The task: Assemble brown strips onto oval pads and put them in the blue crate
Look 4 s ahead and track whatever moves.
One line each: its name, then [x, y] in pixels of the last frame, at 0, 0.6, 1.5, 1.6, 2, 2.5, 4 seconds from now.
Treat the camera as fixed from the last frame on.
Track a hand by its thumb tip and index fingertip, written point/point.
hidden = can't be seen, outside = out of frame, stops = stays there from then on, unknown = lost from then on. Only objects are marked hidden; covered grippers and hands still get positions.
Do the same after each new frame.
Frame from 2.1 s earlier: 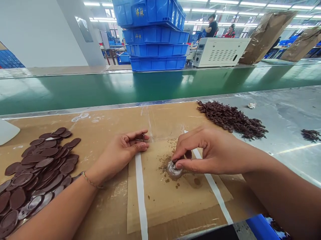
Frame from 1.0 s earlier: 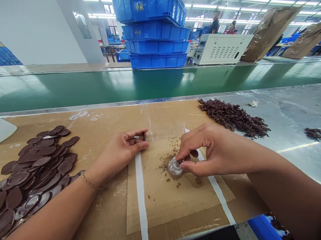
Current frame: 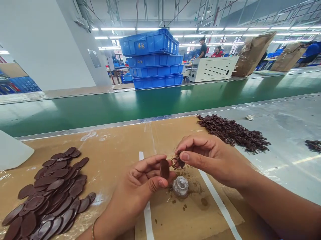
brown branched strip: [178, 161] [173, 167] [169, 170] [168, 171] [166, 170] stops
left hand: [173, 179]/[168, 158] [172, 178]/[171, 159] [170, 174]/[170, 160] stops
right hand: [179, 157]/[179, 157] [175, 168]/[172, 165] [173, 172]/[179, 173] [172, 173]/[180, 173] [169, 172]/[176, 173] [168, 171]/[173, 172] [167, 170]/[172, 171]

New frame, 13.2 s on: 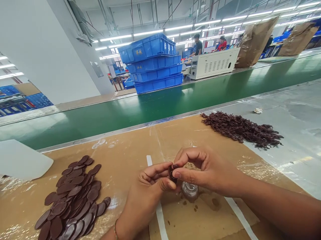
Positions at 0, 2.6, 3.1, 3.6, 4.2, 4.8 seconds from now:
brown oval pad: [172, 173] outside hidden hidden hidden hidden
brown branched strip: [174, 171] outside hidden hidden hidden hidden
brown oval pad: hidden hidden hidden [146, 153] [154, 156] [146, 156]
brown branched strip: hidden hidden hidden [243, 134] [187, 131] [191, 179]
right hand: [173, 174]/[178, 173] outside outside/[316, 145] [250, 136]/[244, 136] [185, 130]/[184, 133] [192, 184]/[191, 185]

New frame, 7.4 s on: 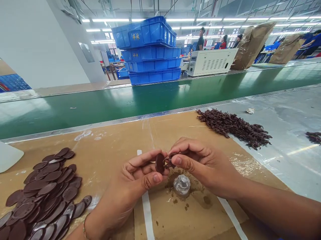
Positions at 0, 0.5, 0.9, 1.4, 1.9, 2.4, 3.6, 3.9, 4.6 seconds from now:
brown oval pad: [160, 163] [160, 164] [160, 164] [160, 166] [161, 168] [161, 167] [161, 170] stops
brown branched strip: [169, 162] [165, 164] [163, 165] [162, 166] [163, 166] [163, 166] [164, 168] stops
left hand: [164, 175]/[161, 151] [166, 174]/[161, 152] [165, 173]/[162, 155] [165, 170]/[163, 154] [165, 172]/[164, 158] [167, 171]/[164, 159] [169, 172]/[164, 163] [169, 175]/[162, 163] [169, 173]/[164, 165]
right hand: [171, 161]/[170, 160] [169, 163]/[166, 162] [168, 165]/[165, 166] [165, 167]/[166, 170] [163, 166]/[164, 170] [162, 168]/[168, 172] [164, 175]/[171, 177] stops

